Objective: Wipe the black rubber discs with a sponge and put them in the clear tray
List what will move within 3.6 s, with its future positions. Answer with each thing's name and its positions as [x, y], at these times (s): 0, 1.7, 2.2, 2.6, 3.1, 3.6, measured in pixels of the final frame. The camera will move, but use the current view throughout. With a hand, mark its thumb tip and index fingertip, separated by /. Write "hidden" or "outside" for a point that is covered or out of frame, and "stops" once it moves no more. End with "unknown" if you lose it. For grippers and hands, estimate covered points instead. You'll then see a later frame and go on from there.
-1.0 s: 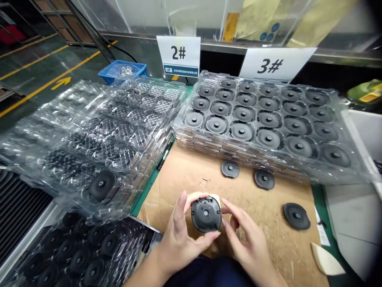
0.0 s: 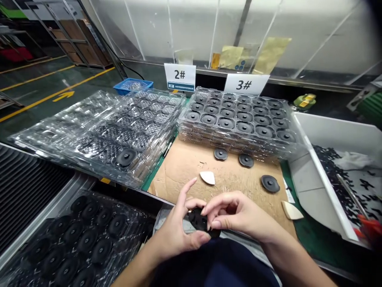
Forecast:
black rubber disc: [202, 222] outside outside hidden hidden hidden
black rubber disc: hidden outside outside outside [245, 170] [182, 181]
right hand: [212, 230]/[204, 217] outside unknown

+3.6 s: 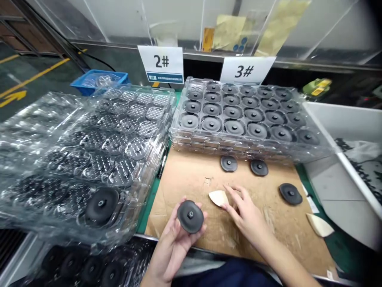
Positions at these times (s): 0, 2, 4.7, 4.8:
black rubber disc: [190, 216] [259, 274] hidden [217, 215]
cream wedge-shaped sponge: [218, 198] [236, 255] [212, 202] [232, 201]
left hand: [178, 217]/[184, 198] [263, 253]/[263, 244] unknown
right hand: [224, 205]/[222, 188] [282, 251]/[262, 249] [252, 208]/[234, 199] [248, 205]/[236, 195]

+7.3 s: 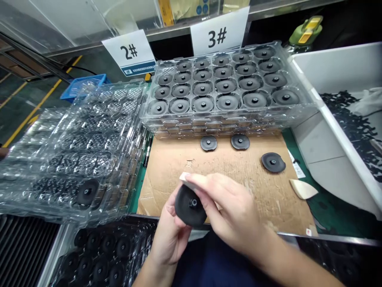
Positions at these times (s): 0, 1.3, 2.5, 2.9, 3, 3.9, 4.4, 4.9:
black rubber disc: [192, 205] [195, 211] [215, 244] [209, 239] [207, 240] [188, 199] [189, 209] [193, 202]
cream wedge-shaped sponge: [190, 182] [217, 209] [207, 232] [181, 225] [211, 184] [177, 213] [227, 177] [227, 177]
left hand: [184, 215]/[182, 185] [197, 230]/[190, 192] [206, 220]/[230, 227] [209, 219]/[225, 222] [204, 225]/[223, 217] [188, 216]/[188, 190] [166, 216]/[187, 190] [200, 221]/[158, 199]
right hand: [209, 200]/[191, 184] [225, 226]/[204, 217] [226, 235]/[206, 232] [204, 228]/[188, 227] [219, 189]/[204, 188] [197, 219]/[178, 204] [229, 182]/[224, 169] [217, 210]/[208, 191]

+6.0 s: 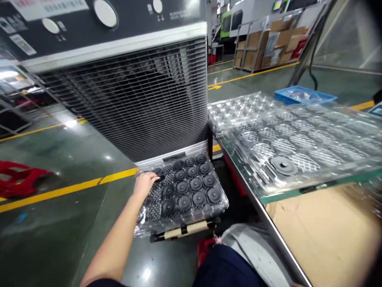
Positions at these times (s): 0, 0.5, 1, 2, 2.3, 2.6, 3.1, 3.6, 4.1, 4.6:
black rubber disc: [157, 179] [139, 216] hidden hidden hidden hidden hidden hidden hidden hidden
left hand: [159, 177]/[158, 174] [148, 177]/[147, 174] [309, 260]/[349, 280] outside outside outside outside outside outside outside

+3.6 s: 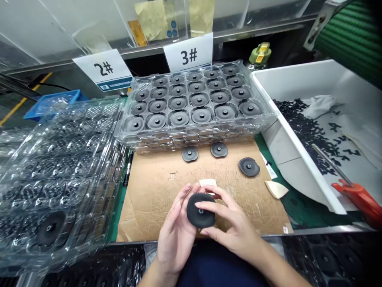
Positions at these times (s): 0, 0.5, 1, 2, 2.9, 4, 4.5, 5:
black rubber disc: [201, 210] [186, 226] [163, 214] [166, 215] [189, 261] [174, 217] [175, 225] [177, 235]
cream wedge-shaped sponge: [208, 184] [208, 184] [206, 190] [154, 232] [202, 199] [173, 237] [153, 204] [158, 221]
left hand: [178, 200]/[188, 186] [171, 220]/[192, 209] [148, 219]/[159, 200] [162, 228]/[168, 201] [175, 255]/[201, 228] [172, 221]/[167, 196] unknown
right hand: [206, 230]/[198, 207] [191, 254]/[181, 222] [207, 191]/[204, 183] [167, 240]/[148, 226] [203, 198]/[192, 190] [177, 242]/[162, 223] [165, 249]/[147, 222] [189, 216]/[165, 216]

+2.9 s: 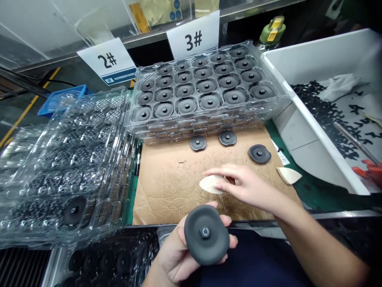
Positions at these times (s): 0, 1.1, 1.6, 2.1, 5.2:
black rubber disc: [207, 234] [187, 199] [190, 205] [193, 212] [184, 215]
cream wedge-shaped sponge: [213, 184] [189, 215] [169, 183] [175, 198] [208, 199]
left hand: [194, 228]/[216, 207] [186, 201]/[179, 180] unknown
right hand: [214, 182]/[203, 175] [195, 217]/[179, 200] [186, 220]/[167, 196] [206, 192]/[183, 191] [215, 195]/[204, 193]

